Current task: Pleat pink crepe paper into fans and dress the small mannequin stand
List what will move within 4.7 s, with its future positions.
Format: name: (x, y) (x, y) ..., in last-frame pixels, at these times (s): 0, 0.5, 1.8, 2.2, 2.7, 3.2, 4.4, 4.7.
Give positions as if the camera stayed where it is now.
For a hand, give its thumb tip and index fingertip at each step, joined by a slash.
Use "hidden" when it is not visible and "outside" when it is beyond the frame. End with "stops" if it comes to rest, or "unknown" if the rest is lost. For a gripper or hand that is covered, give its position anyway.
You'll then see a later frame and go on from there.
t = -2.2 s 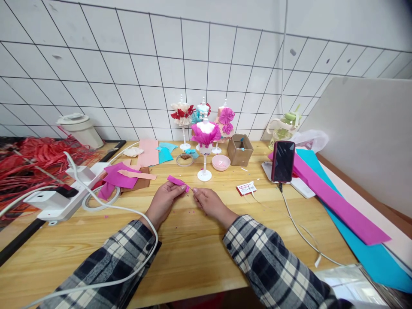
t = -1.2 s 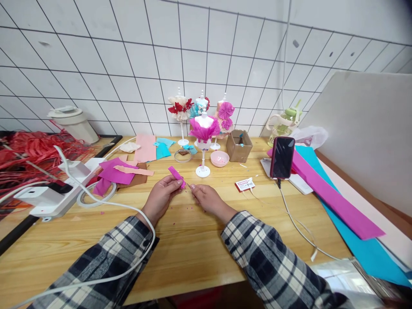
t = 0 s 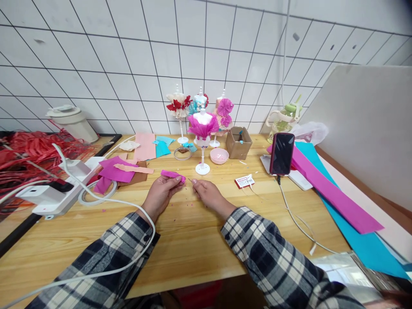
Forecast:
small magenta crepe paper piece: (173, 175) (175, 180) (172, 178) (179, 181) (145, 171) (147, 174) (142, 175) (156, 175)
black metal thread snips: (192, 181) (202, 182) (194, 182) (202, 181) (215, 179) (222, 183) stops
left hand: (182, 178)/(180, 178) (186, 181)/(180, 179) (182, 179)/(175, 176) (189, 185)/(182, 179) (157, 170)/(150, 167) (160, 173)/(154, 172) (155, 175)/(150, 173) (168, 174)/(161, 171)
right hand: (192, 180)/(195, 193) (190, 183)/(192, 185) (195, 178)/(194, 191) (189, 184)/(192, 186) (212, 180)/(213, 178) (164, 202)/(175, 183) unknown

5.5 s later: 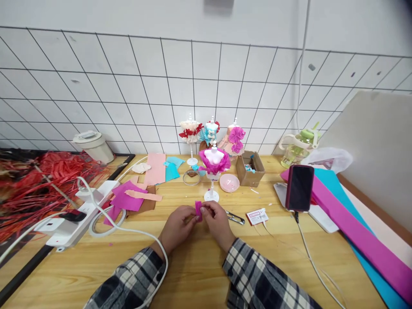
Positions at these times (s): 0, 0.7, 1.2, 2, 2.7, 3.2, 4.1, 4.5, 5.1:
small magenta crepe paper piece: (198, 210) (197, 212) (202, 215) (200, 218) (192, 213) (197, 213) (201, 247) (192, 224) (185, 230)
black metal thread snips: (235, 218) (235, 218) (235, 218) (235, 218) (235, 218) (235, 218) (235, 218) (228, 214) (219, 216)
left hand: (199, 216)/(201, 217) (199, 219)/(198, 221) (204, 229)/(200, 232) (192, 219)/(190, 223) (176, 206)/(178, 205) (178, 208)/(178, 211) (207, 251)/(206, 245) (196, 225)/(197, 217) (194, 225)/(192, 219)
right hand: (202, 208)/(201, 205) (201, 212)/(201, 207) (200, 222)/(201, 218) (208, 212)/(201, 213) (203, 222)/(203, 211) (210, 213)/(210, 210) (203, 228)/(202, 222) (227, 214)/(234, 213) (207, 219)/(208, 220)

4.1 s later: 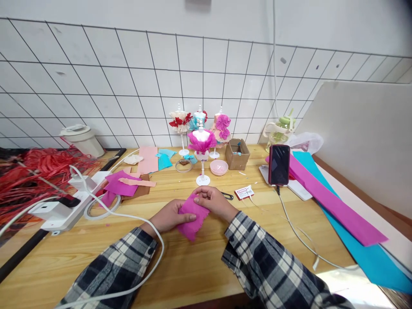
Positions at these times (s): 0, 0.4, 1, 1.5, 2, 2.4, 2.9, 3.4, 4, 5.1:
small magenta crepe paper piece: (192, 215) (183, 198) (177, 204) (186, 205) (184, 207) (180, 203) stops
black metal thread snips: (227, 197) (217, 192) (207, 190) (206, 195) (206, 196) (200, 198) (199, 198) (197, 197) stops
left hand: (197, 217)/(197, 216) (186, 197)/(188, 193) (185, 198)/(183, 196) (194, 207)/(194, 197) (195, 206)/(196, 201) (190, 197)/(189, 196) (189, 197)/(189, 198) (188, 194)/(189, 194) (190, 197)/(188, 200) (191, 198)/(189, 203)
right hand: (193, 199)/(193, 197) (216, 192)/(223, 192) (197, 193)/(199, 197) (193, 200)/(197, 200) (196, 196)/(199, 194) (204, 190)/(206, 204) (201, 194)/(203, 205) (198, 195)/(203, 205) (198, 195)/(204, 208) (197, 196)/(203, 209)

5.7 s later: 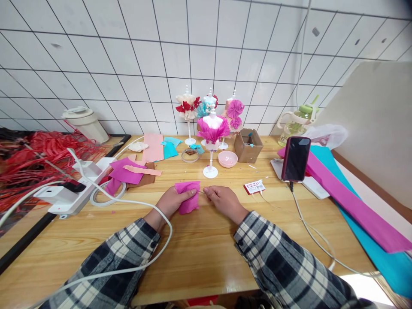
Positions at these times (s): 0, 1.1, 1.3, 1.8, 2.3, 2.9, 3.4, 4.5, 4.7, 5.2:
small magenta crepe paper piece: (188, 197) (187, 196) (187, 196) (189, 197) (189, 198) (189, 198) (188, 197) (184, 187) stops
left hand: (199, 191)/(196, 195) (198, 190)/(196, 192) (198, 190)/(196, 192) (199, 191)/(196, 195) (200, 192)/(197, 195) (199, 192)/(197, 196) (199, 192)/(197, 195) (194, 186)/(191, 177) (194, 188)/(190, 175) (186, 180)/(188, 177)
right hand: (203, 189)/(209, 201) (204, 188)/(210, 201) (205, 187)/(210, 201) (203, 188)/(212, 203) (203, 188)/(212, 203) (202, 189)/(212, 204) (204, 187)/(211, 202) (212, 180)/(210, 198) (205, 186)/(205, 195) (201, 197)/(203, 200)

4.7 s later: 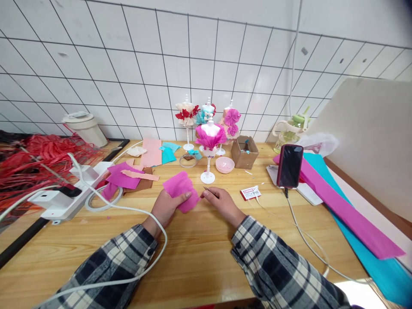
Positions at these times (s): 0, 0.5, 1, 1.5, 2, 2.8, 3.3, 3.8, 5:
small magenta crepe paper piece: (182, 191) (183, 194) (186, 194) (183, 195) (183, 195) (193, 194) (185, 189) (186, 188) (194, 189)
black metal thread snips: (204, 197) (206, 198) (211, 197) (214, 191) (212, 194) (205, 187) (223, 187) stops
left hand: (191, 193)/(188, 181) (184, 185)/(185, 183) (175, 183)/(172, 178) (175, 184)/(169, 176) (173, 187)/(170, 180) (171, 194)/(181, 186) (179, 198)/(176, 199) (190, 211)/(192, 196) (193, 204)/(193, 206)
right hand: (203, 191)/(202, 200) (198, 203)/(200, 206) (204, 200)/(206, 204) (215, 198)/(210, 189) (225, 200)/(220, 193) (212, 199)/(206, 198) (228, 192)/(230, 194) (195, 208)/(192, 203) (199, 204)/(199, 205)

